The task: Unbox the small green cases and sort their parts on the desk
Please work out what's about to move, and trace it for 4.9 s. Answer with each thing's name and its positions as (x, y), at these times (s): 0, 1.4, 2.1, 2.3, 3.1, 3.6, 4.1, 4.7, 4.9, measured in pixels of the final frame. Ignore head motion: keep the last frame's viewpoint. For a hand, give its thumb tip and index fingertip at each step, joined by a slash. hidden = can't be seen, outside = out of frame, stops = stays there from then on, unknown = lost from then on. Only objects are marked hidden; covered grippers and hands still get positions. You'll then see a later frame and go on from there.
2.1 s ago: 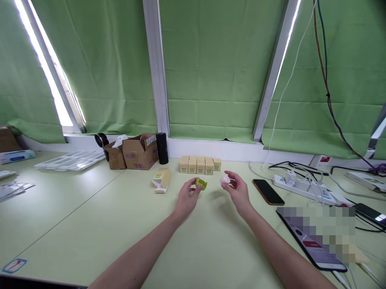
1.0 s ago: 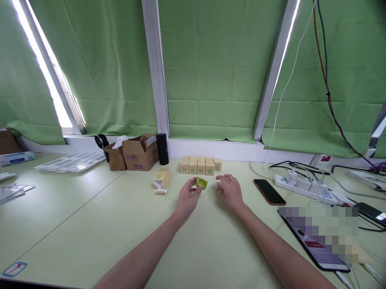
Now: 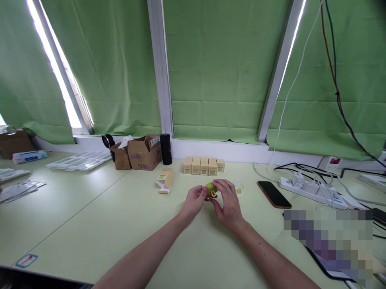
left hand: (209, 186)/(211, 193) (208, 192)/(211, 188) (206, 191)/(208, 191) (206, 192)/(208, 193) (207, 193)/(207, 195) (208, 193)/(208, 187) (210, 193)/(208, 182) (210, 198)/(211, 186) (210, 198)/(211, 188)

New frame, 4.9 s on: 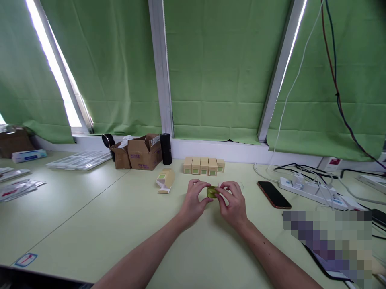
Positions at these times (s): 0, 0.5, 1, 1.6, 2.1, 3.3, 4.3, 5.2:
green plastic case cap: (212, 192) (213, 194) (213, 194) (213, 193) (212, 191) (191, 174) (198, 178) (189, 169)
tiny yellow plastic piece: hidden hidden hidden hidden (212, 193) (205, 186) hidden (203, 185)
left hand: (210, 198)/(212, 188) (212, 199)/(216, 190) (211, 198)/(215, 189) (210, 197)/(215, 188) (209, 196)/(213, 187) (191, 179)/(188, 172) (192, 176)/(197, 183) (188, 173)/(189, 175)
right hand: (219, 195)/(213, 190) (219, 194)/(213, 194) (219, 193)/(215, 196) (218, 192)/(215, 197) (218, 193)/(214, 197) (209, 184)/(205, 186) (211, 205)/(208, 208) (212, 204)/(209, 206)

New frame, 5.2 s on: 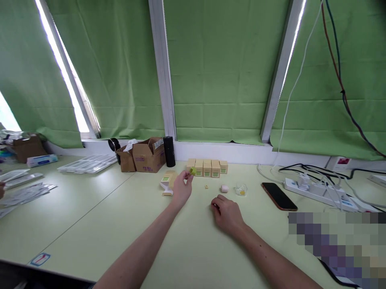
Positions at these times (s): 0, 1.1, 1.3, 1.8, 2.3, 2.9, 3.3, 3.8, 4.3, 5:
green plastic case cap: (192, 171) (199, 184) stops
small tan carton with green label: (224, 167) (224, 167) (224, 167) (224, 167) (224, 167) (224, 167) (224, 167) (223, 167) (223, 170) (216, 191)
left hand: (192, 175)/(192, 177) (196, 186)/(197, 186) (196, 187)/(197, 185) (199, 191)/(202, 185) (202, 201)/(207, 197) (201, 201)/(206, 197) (201, 200)/(206, 195) (201, 198)/(206, 194) (201, 198)/(206, 193) (201, 194)/(206, 191)
right hand: (216, 206)/(213, 208) (215, 206)/(212, 208) (215, 206)/(213, 208) (220, 201)/(216, 201) (229, 191)/(225, 187) (230, 189)/(226, 187) (233, 175)/(230, 169) (229, 171)/(224, 161) (228, 172)/(226, 166) (219, 193)/(220, 178)

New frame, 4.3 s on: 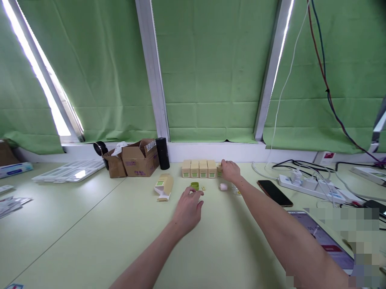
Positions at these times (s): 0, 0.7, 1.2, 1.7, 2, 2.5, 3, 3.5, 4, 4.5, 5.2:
small tan carton with green label: (220, 170) (215, 194) (213, 205) (214, 205) (214, 205) (215, 203) (215, 203) (213, 201) (215, 201) (217, 203) (218, 202)
left hand: (199, 202)/(204, 196) (199, 198)/(204, 194) (200, 201)/(207, 191) (200, 203)/(207, 195) (199, 204)/(204, 200) (199, 209)/(204, 197) (214, 210)/(208, 197) (213, 208)/(210, 195) (212, 207)/(216, 200) (214, 209)/(218, 201) (214, 211)/(212, 201)
right hand: (225, 172)/(222, 166) (218, 195)/(218, 180) (218, 213)/(217, 194) (224, 208)/(221, 194) (226, 202)/(223, 194) (227, 201)/(223, 193) (227, 200)/(224, 193) (224, 202)/(223, 191) (223, 207)/(221, 192) (223, 210)/(221, 193) (230, 200)/(228, 188)

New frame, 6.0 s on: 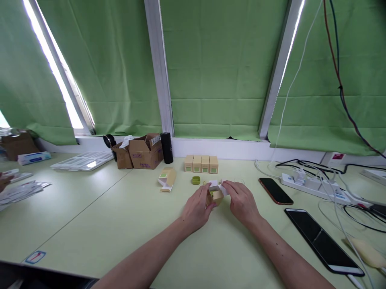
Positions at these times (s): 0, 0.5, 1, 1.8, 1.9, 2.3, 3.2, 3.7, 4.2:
small tan carton with green label: (215, 193) (215, 194) (216, 191) (214, 192) (213, 191) (203, 179) (209, 185) (218, 186) (218, 185)
green case with clear cover: (212, 194) (214, 194) (217, 195) (220, 191) (221, 190) (225, 191) (222, 203) stops
left hand: (213, 204)/(212, 184) (211, 204)/(212, 183) (216, 206)/(217, 186) (210, 199)/(213, 182) (208, 197)/(211, 180) (200, 188)/(196, 170) (201, 181)/(208, 181) (205, 187)/(209, 179) (213, 195)/(212, 182)
right hand: (234, 193)/(220, 185) (226, 196)/(219, 190) (221, 197)/(221, 200) (225, 188)/(226, 191) (227, 186)/(228, 189) (229, 185)/(230, 188) (220, 192)/(218, 188) (225, 187)/(221, 188) (223, 187)/(220, 186)

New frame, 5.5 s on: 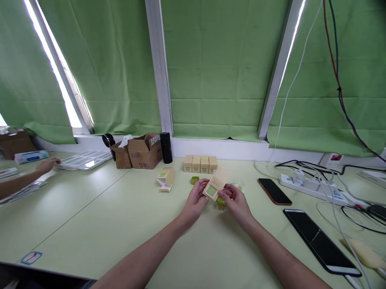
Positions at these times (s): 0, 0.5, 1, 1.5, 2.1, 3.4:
small tan carton with green label: (215, 185) (217, 185) (216, 186) (217, 185) (218, 187) (220, 192)

